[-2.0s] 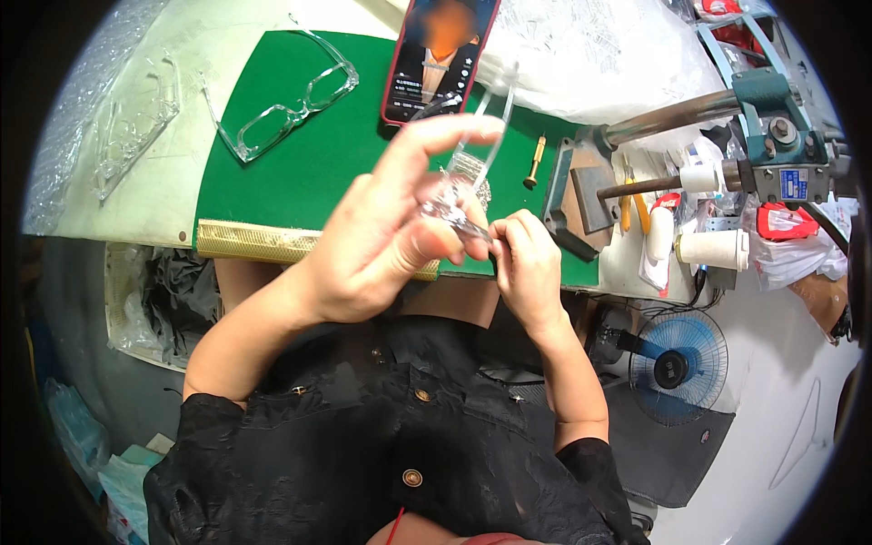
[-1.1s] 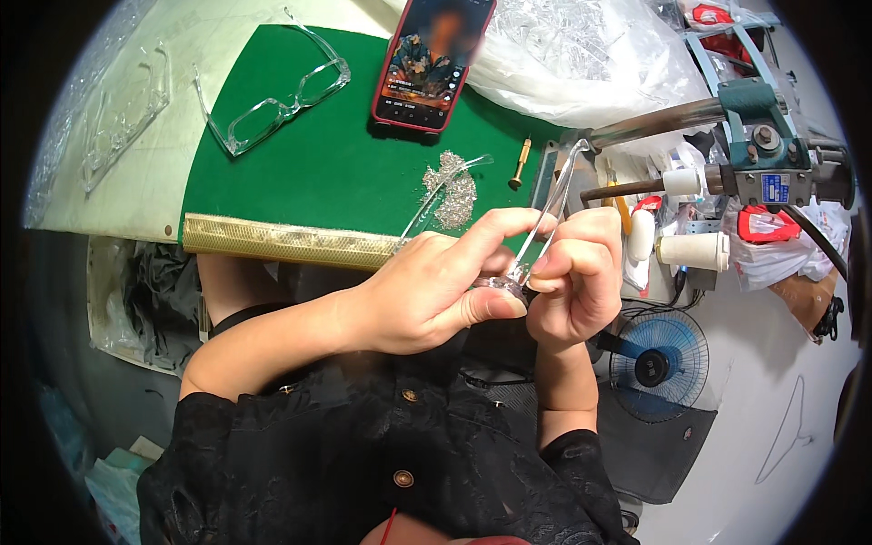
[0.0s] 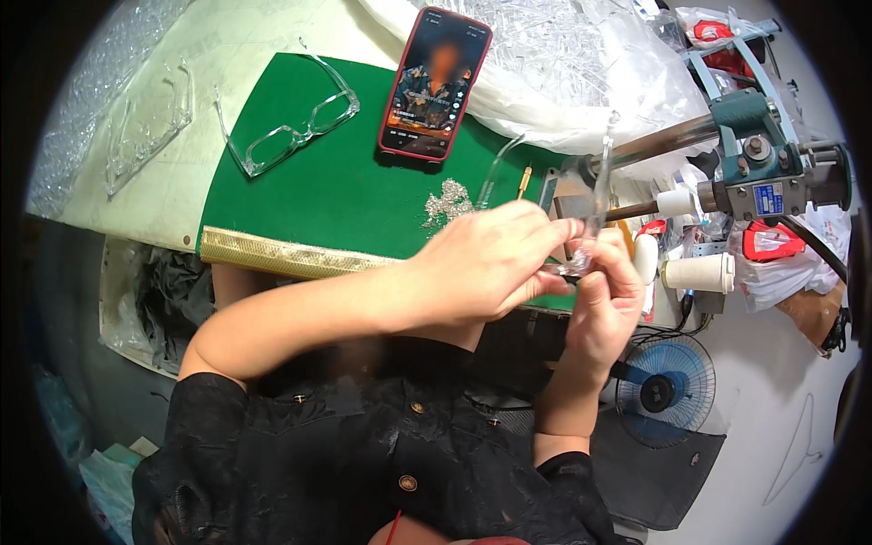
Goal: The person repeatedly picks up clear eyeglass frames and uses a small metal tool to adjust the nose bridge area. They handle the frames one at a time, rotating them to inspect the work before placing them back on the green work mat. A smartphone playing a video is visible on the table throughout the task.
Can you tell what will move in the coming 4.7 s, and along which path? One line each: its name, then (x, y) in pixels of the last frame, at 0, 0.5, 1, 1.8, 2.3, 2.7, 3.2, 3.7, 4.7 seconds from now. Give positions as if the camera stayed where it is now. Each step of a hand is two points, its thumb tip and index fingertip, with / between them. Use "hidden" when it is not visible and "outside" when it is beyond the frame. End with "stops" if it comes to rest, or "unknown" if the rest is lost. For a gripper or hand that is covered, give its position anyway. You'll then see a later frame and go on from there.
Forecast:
clear eyeglass frame: (572, 256) (623, 217) (641, 211) (599, 210) (80, 245) (189, 107) stops
clear eyeglass frame: (302, 132) (302, 132) (302, 132) (302, 132) (302, 132) (302, 132) (302, 132) (338, 73) (334, 237)
left hand: (551, 287)/(571, 228) (617, 241)/(598, 228) (642, 233)/(625, 224) (597, 232)/(588, 220) (82, 234)/(104, 227) (119, 182)/(128, 133) (291, 78)/(290, 50) outside/(342, 11) (369, 266)/(349, 159)
right hand: (577, 275)/(573, 247) (658, 224)/(655, 219) (687, 216)/(689, 209) (777, 297)/(803, 277) (567, 255)/(577, 245) (553, 263)/(560, 257) (534, 268)/(536, 260) (488, 265)/(490, 256) (473, 263)/(484, 257)

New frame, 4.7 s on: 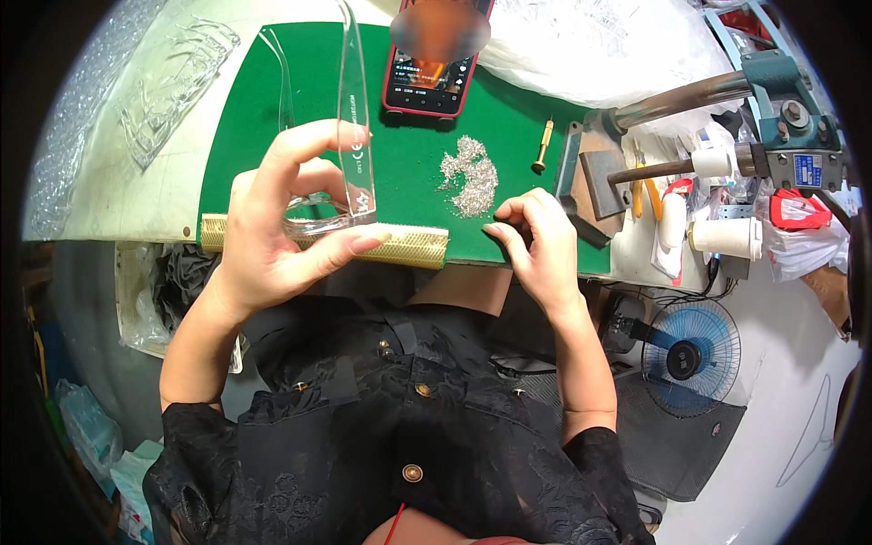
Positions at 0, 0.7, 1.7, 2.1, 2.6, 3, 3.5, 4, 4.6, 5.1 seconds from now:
clear eyeglass frame: (331, 215) (351, 238) (503, 269) (521, 274) (516, 272) (517, 269) (516, 267) (515, 269) (518, 268) (584, 235)
left hand: (377, 243)/(344, 124) (394, 285)/(376, 157) (514, 307)/(540, 182) (529, 308)/(564, 199) (529, 302)/(561, 196) (535, 306)/(566, 193) (535, 302)/(562, 191) (535, 306)/(560, 194) (538, 310)/(565, 193) (586, 256)/(616, 156)
right hand: (495, 227)/(507, 219) (496, 228)/(509, 225) (576, 244)/(579, 251) (549, 277)/(568, 258) (548, 274)/(567, 255) (546, 273)/(566, 254) (549, 262)/(566, 243) (556, 269)/(568, 250) (545, 282)/(571, 256) (619, 261)/(599, 208)

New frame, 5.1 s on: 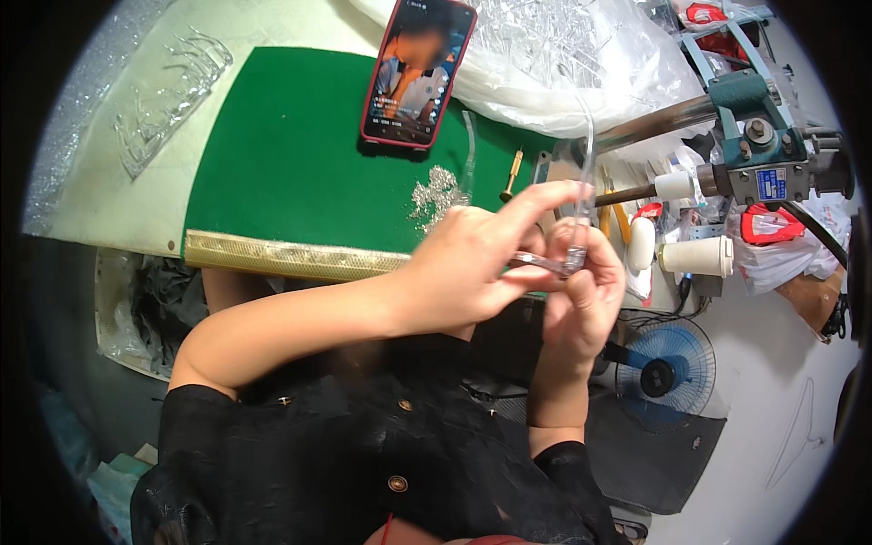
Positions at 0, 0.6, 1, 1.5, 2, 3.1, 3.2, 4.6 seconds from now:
clear eyeglass frame: (542, 259) (649, 205) (659, 204) (654, 201) (492, 228) (251, 196) (253, 196) (322, 229)
press lever with red knob: (822, 236) (822, 236) (822, 236) (784, 301) (808, 222) stops
left hand: (548, 278)/(576, 184) (619, 218)/(631, 211) (635, 213)/(642, 208) (639, 214)/(644, 208) (420, 267)/(510, 206) (253, 208)/(260, 106) (253, 208)/(259, 106) (333, 256)/(320, 129)
right hand: (576, 282)/(560, 234) (674, 212)/(666, 188) (689, 209)/(682, 205) (789, 323)/(784, 305) (578, 237)/(592, 226) (474, 251)/(476, 241) (472, 254)/(473, 243) (454, 254)/(465, 248)

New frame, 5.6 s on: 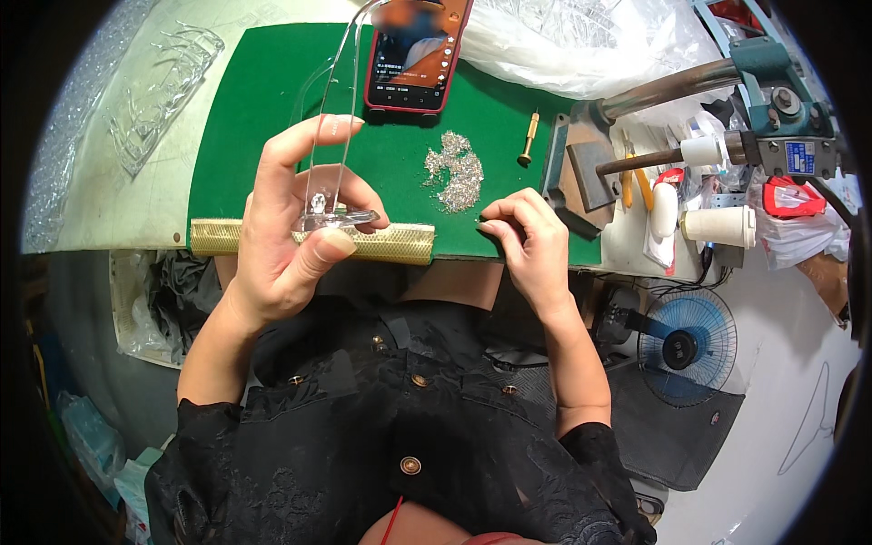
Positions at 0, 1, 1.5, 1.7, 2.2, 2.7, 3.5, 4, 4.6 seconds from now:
clear eyeglass frame: (334, 213) (332, 219) (330, 217) (330, 216) (322, 218) (373, 242) (506, 273) stops
right hand: (490, 220)/(495, 216) (479, 220)/(494, 217) (494, 224)/(494, 219) (488, 227)/(492, 221) (479, 219)/(490, 217) (479, 221)/(490, 219) (524, 264)/(547, 246) stops

